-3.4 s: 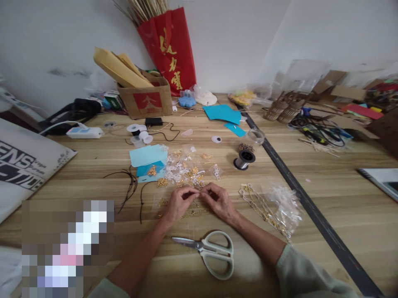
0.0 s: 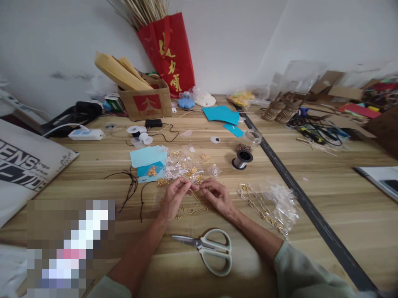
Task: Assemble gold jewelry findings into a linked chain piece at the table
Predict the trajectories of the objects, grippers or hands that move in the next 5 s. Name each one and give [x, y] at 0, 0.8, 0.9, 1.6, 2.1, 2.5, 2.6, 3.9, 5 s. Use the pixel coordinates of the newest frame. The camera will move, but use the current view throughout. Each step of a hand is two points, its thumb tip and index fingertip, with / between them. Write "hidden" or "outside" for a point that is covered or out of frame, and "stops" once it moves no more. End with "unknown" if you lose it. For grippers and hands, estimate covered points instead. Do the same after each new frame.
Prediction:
left hand: [192, 184]/[193, 187] [188, 183]/[190, 183] [191, 189]/[193, 191] [192, 198]/[190, 204] [191, 194]/[192, 200] [192, 198]/[190, 204] [191, 198]/[189, 204] [182, 196]/[186, 201] [189, 181]/[193, 178]

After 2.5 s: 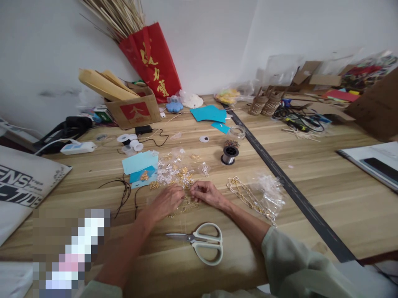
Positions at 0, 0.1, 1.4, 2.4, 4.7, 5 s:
left hand: [183, 197]/[182, 203] [183, 197]/[182, 203] [173, 197]/[178, 201] [177, 181]/[182, 178] [205, 269]/[217, 257] [177, 188]/[182, 195]

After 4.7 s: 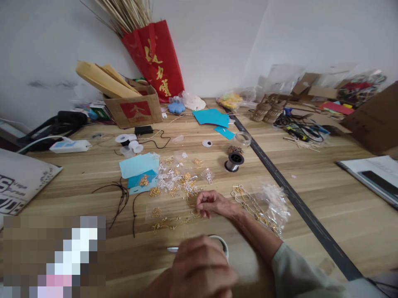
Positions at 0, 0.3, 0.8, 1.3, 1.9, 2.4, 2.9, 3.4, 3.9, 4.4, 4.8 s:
left hand: outside/[245, 296] [185, 200]/[189, 207] [182, 201]/[185, 202] [183, 204]/[187, 205] [185, 206]/[190, 207] [177, 190]/[182, 186] [177, 182]/[182, 182] [177, 181]/[180, 185] [179, 179]/[180, 178] [180, 180]/[181, 181] [179, 179]/[181, 182]
right hand: [198, 208]/[199, 209] [198, 204]/[199, 204] [201, 199]/[202, 199] stops

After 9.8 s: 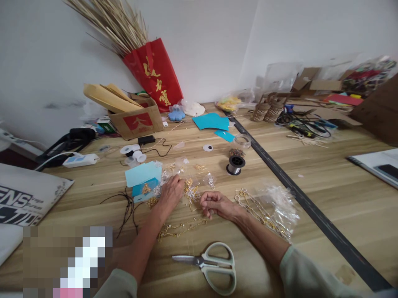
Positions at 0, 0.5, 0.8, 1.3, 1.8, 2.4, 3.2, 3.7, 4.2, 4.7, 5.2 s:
gold linked chain piece: [195, 207] [197, 208] [196, 208] [196, 209] [196, 208] [196, 208] [196, 208] [196, 209] [193, 214] [191, 219] [194, 216]
small silver jewelry finding: hidden hidden hidden hidden hidden hidden [180, 179] [184, 189] [194, 201] [193, 205] [195, 206]
left hand: [183, 184]/[184, 186] [184, 184]/[185, 187] [184, 183]/[184, 187] [184, 183]/[183, 189] [181, 186]/[185, 187] [185, 179]/[187, 182] [183, 177]/[181, 179] [187, 185]/[185, 183] [196, 201]/[194, 200] [196, 206]/[195, 204] [195, 211]/[197, 208]
right hand: [203, 205]/[203, 205] [203, 206]/[203, 206] [203, 206]/[203, 206] [203, 206]/[203, 206] [203, 206]/[203, 205] [203, 206]/[203, 205] [203, 206]/[203, 205] [202, 206]/[203, 206] [198, 218]/[191, 214] [198, 221]/[189, 216] [196, 213]/[196, 216]

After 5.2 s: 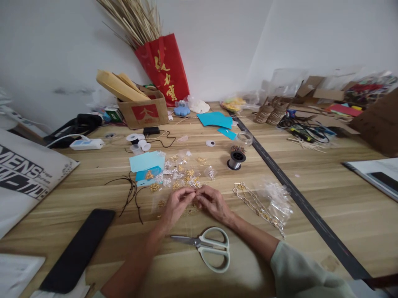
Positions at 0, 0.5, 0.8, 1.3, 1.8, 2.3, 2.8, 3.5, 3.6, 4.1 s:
small silver jewelry finding: [196, 191] [194, 196] [194, 201] [193, 197] [194, 197] [194, 196] [195, 196] [191, 193] [193, 194] [194, 197]
left hand: [196, 195]/[198, 193] [196, 197]/[194, 201] [195, 200]/[192, 201] [195, 199]/[191, 197] [195, 198]/[193, 198] [196, 198]/[196, 199] [195, 199]/[195, 200] [192, 195]/[192, 196] [194, 196]/[193, 198] [196, 199]/[195, 200]

